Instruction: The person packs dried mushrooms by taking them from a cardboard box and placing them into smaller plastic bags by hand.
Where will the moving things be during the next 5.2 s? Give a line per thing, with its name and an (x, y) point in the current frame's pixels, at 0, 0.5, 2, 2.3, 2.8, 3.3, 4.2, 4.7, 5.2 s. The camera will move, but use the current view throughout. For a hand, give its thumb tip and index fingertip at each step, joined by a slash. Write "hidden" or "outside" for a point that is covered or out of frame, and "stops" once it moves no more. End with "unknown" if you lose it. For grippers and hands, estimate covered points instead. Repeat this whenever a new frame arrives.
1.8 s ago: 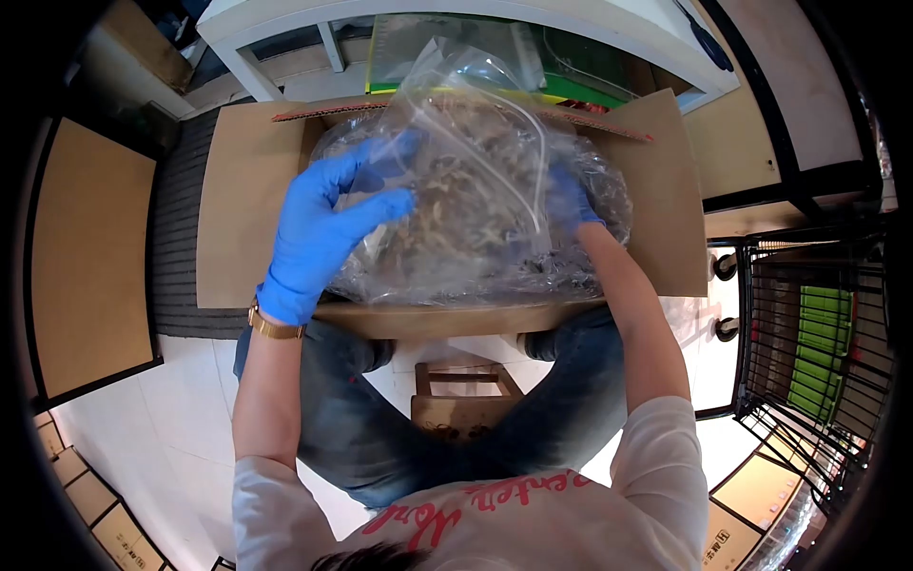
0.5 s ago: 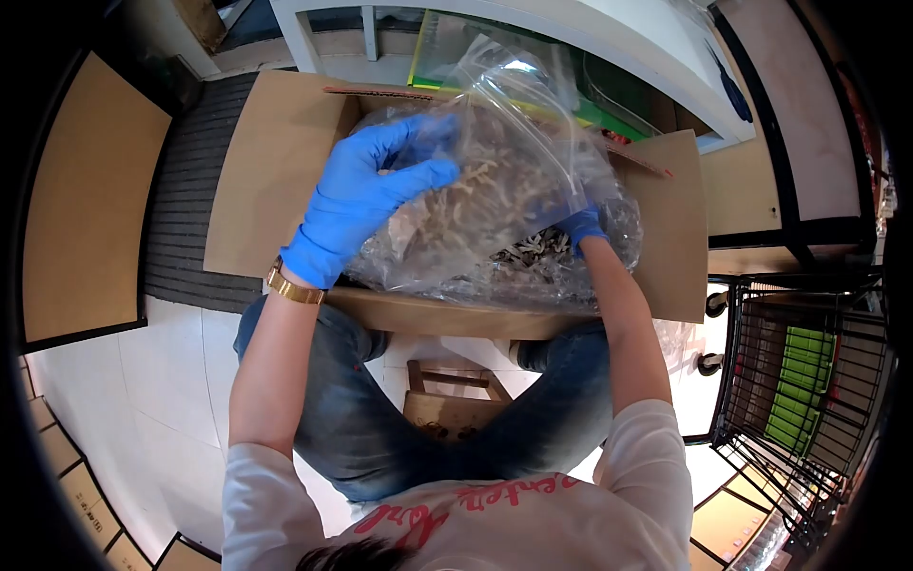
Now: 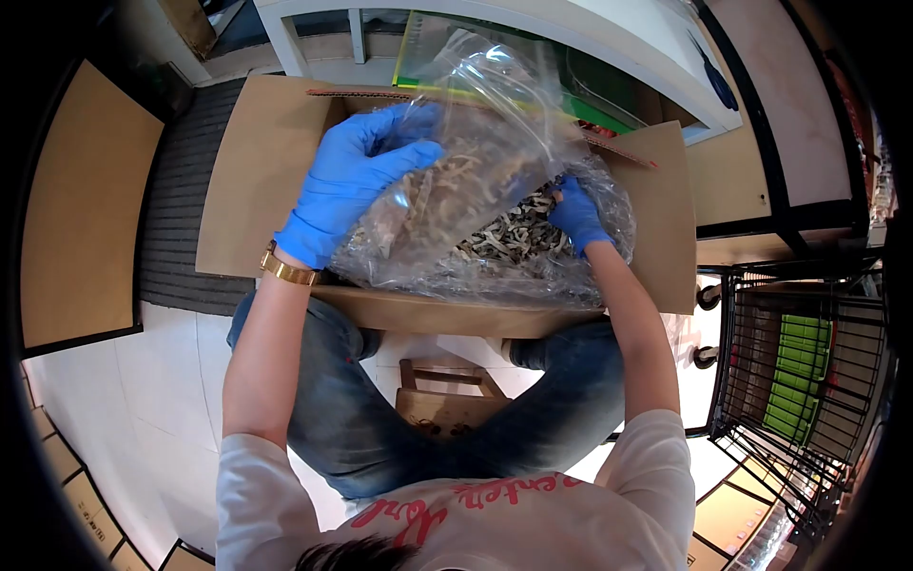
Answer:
clear zip bag: (464, 160) (478, 155) (506, 257) (512, 263) (516, 241) (516, 241) (505, 227) (502, 228) (496, 226)
handful of dried mushrooms: (551, 194) (548, 200) (556, 187) (554, 184) (619, 160) (585, 163) (575, 163) (559, 159) (565, 181)
left hand: (432, 151)/(431, 113) (434, 156)/(434, 112) (526, 228)/(533, 177) (538, 241)/(567, 220) (532, 217)/(536, 200) (540, 213)/(557, 192) (524, 202)/(525, 188) (521, 203)/(537, 180) (523, 188)/(533, 176)
right hand: (552, 209)/(549, 195) (544, 213)/(543, 185) (554, 208)/(569, 160) (559, 206)/(565, 176) (617, 169)/(629, 149) (583, 180)/(596, 154) (579, 172)/(587, 156) (565, 187)/(575, 151) (567, 213)/(566, 172)

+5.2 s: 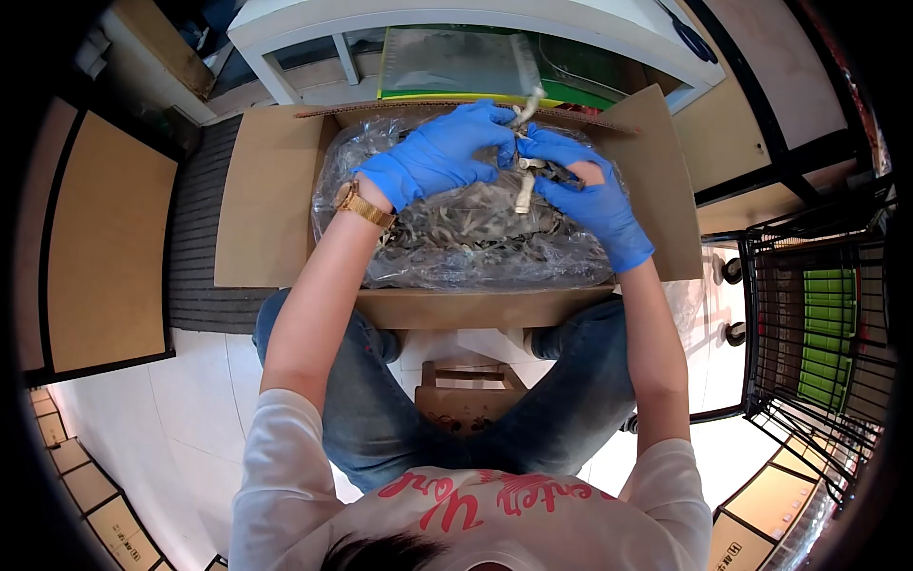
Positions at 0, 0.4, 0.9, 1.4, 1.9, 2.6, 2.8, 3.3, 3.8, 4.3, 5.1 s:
clear zip bag: (471, 208) (479, 201) (480, 207) (487, 210) (482, 208) (476, 198) (464, 196) (468, 197) (461, 185) (461, 195) (464, 137)
handful of dried mushrooms: (529, 154) (532, 153) (523, 166) (528, 165) (528, 160) (522, 155) (515, 159) (508, 139) (512, 132) hidden hidden
left hand: (492, 169)/(499, 155) (491, 158)/(494, 147) (498, 167)/(500, 158) (500, 179)/(506, 170) (497, 168)/(499, 158) (504, 155)/(507, 141) (492, 146)/(494, 133) (486, 159)/(489, 149) (471, 142)/(472, 136) (487, 156)/(487, 148) (438, 71)/(443, 57)
right hand: (539, 185)/(526, 145) (540, 183)/(534, 127) (528, 183)/(523, 157) (530, 173)/(529, 155) (549, 158)/(544, 129) (538, 173)/(528, 155) (513, 193)/(516, 160) (514, 187)/(504, 165) (552, 149)/(550, 113) (522, 176)/(513, 158) (644, 119)/(634, 96)

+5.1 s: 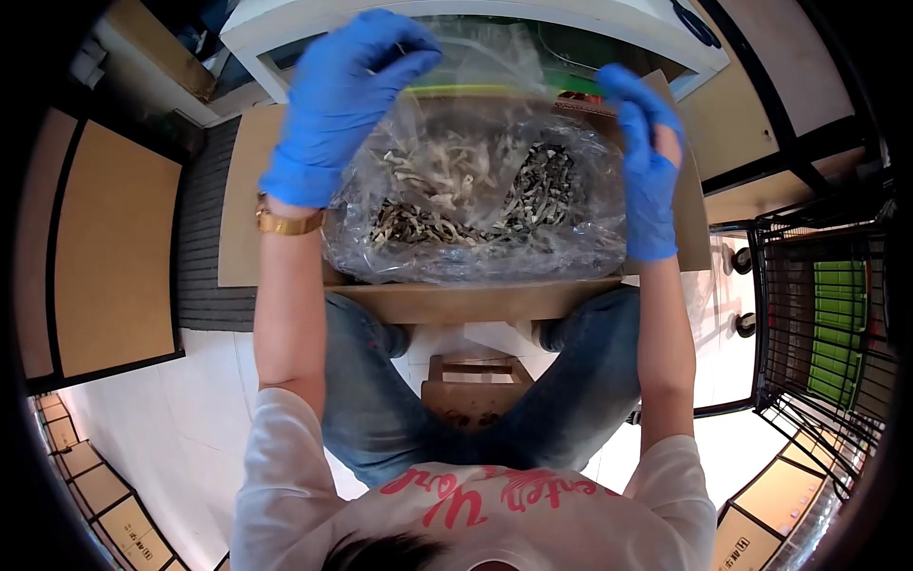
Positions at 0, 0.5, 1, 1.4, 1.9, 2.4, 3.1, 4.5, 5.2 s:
clear zip bag: (456, 128) (448, 104) (455, 180) (441, 179) (442, 170) (462, 171) (483, 177) (476, 179) (461, 159)
handful of dried mushrooms: hidden hidden hidden (544, 199) (551, 177) (586, 116) (547, 90) (507, 146) (484, 143)
left hand: (427, 63)/(431, 49) (379, 45)/(384, 27) (438, 130)/(429, 134) (407, 136)/(410, 110) (388, 146)/(401, 141) (441, 171)/(448, 133) (507, 185)/(488, 133) (492, 181)/(497, 118) (446, 162)/(461, 105)
right hand: (645, 104)/(634, 81) (554, 213)/(523, 195) (553, 210)/(541, 204) (552, 209)/(546, 202) (562, 194)/(556, 169) (580, 140)/(584, 104) (520, 124)/(540, 67) (517, 178)/(514, 133) (534, 142)/(520, 94)

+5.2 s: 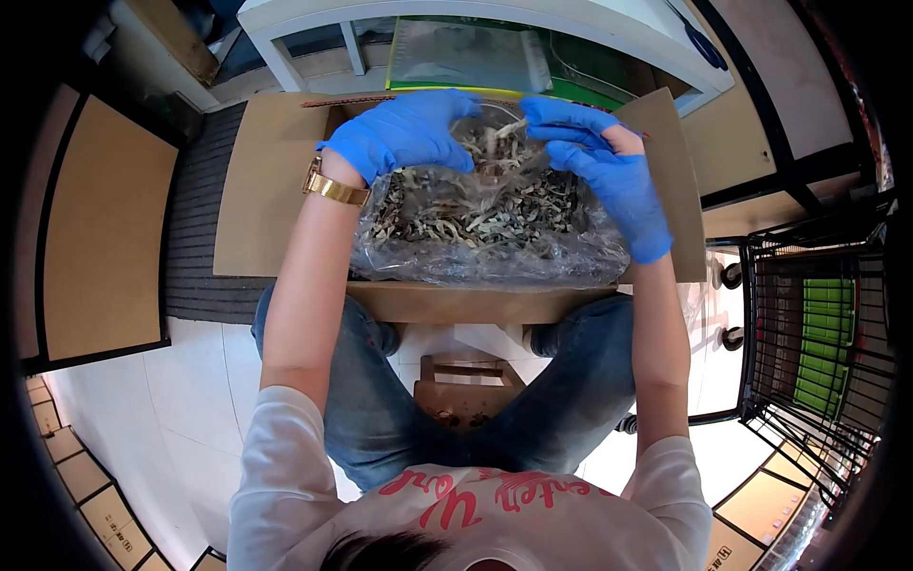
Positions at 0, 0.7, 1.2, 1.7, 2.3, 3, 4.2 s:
clear zip bag: (478, 160) (459, 160) (454, 151) (443, 153) (447, 156) (496, 169) (486, 169)
handful of dried mushrooms: hidden hidden (509, 194) (500, 196) (511, 172) (624, 96) (524, 132)
left hand: (461, 162)/(478, 106) (432, 138)/(458, 89) (429, 143)/(452, 95) (427, 145)/(448, 95) (418, 141)/(430, 91) (499, 178)/(502, 111) (495, 169)/(497, 107)
right hand: (554, 149)/(544, 101) (529, 206)/(531, 165) (502, 216)/(521, 169) (491, 210)/(508, 174) (511, 183)/(524, 151) (615, 111)/(634, 75) (518, 164)/(520, 104)

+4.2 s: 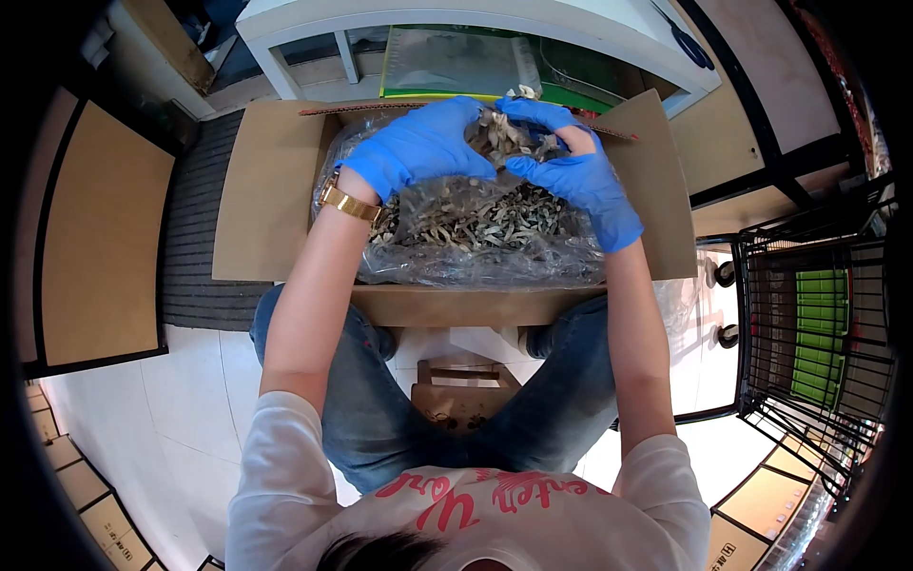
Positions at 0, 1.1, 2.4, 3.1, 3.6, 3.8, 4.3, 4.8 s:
clear zip bag: (478, 171) (490, 165) (518, 163) (498, 179) (487, 181) (457, 162) (440, 161) (436, 165)
left hand: (486, 171)/(488, 112) (468, 122)/(484, 116) (490, 127)/(501, 117) (449, 155)/(455, 144) (439, 156)/(449, 150) (382, 113)/(393, 103) (379, 124)/(390, 113) (378, 126)/(385, 111)
right hand: (508, 165)/(510, 108) (555, 151)/(551, 142) (593, 119)/(600, 128) (639, 100)/(633, 100) (546, 123)/(529, 119) (615, 105)/(600, 97) (505, 225)/(490, 213) (521, 183)/(520, 176)

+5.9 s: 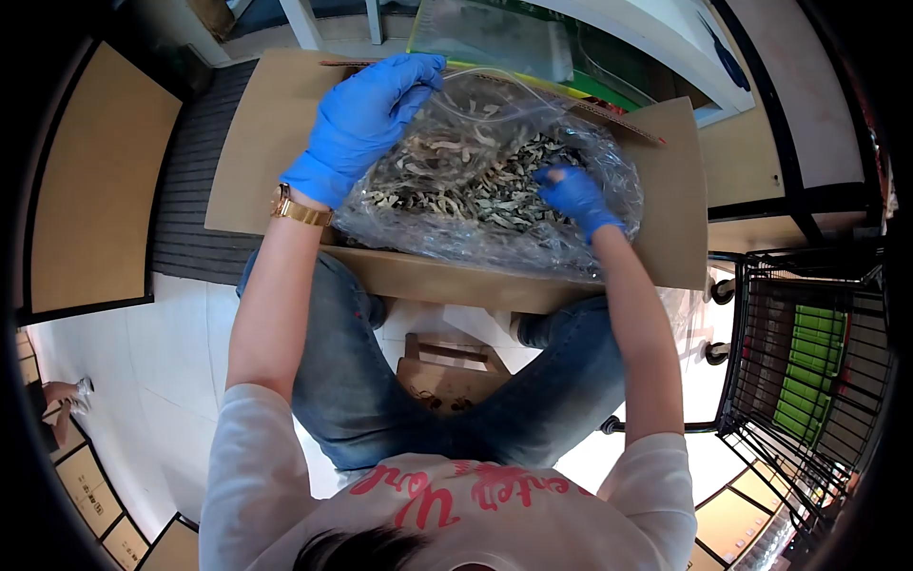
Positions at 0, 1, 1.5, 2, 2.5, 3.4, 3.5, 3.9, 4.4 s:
clear zip bag: (464, 136) (467, 134) (480, 142) (452, 129) (454, 127) (476, 134) (492, 139) (507, 149) (496, 148)
small bunch of dried mushrooms: (544, 178) (623, 103) (527, 97) hidden hidden hidden hidden hidden hidden
small bunch of dried mushrooms: hidden hidden hidden hidden (504, 204) (614, 101) (594, 106) (529, 120) hidden
left hand: (426, 90)/(435, 73) (431, 94)/(442, 81) (451, 118)/(460, 107) (406, 85)/(422, 61) (411, 86)/(420, 69) (446, 104)/(454, 95) (462, 120)/(470, 110) (475, 137)/(495, 116) (462, 126)/(473, 115)
right hand: (545, 192)/(537, 177) (613, 116)/(620, 104) (536, 116)/(544, 84) (599, 105)/(596, 93) (504, 225)/(503, 193) (633, 124)/(629, 108) (622, 127)/(616, 107) (552, 114)/(540, 92) (581, 104)/(565, 68)

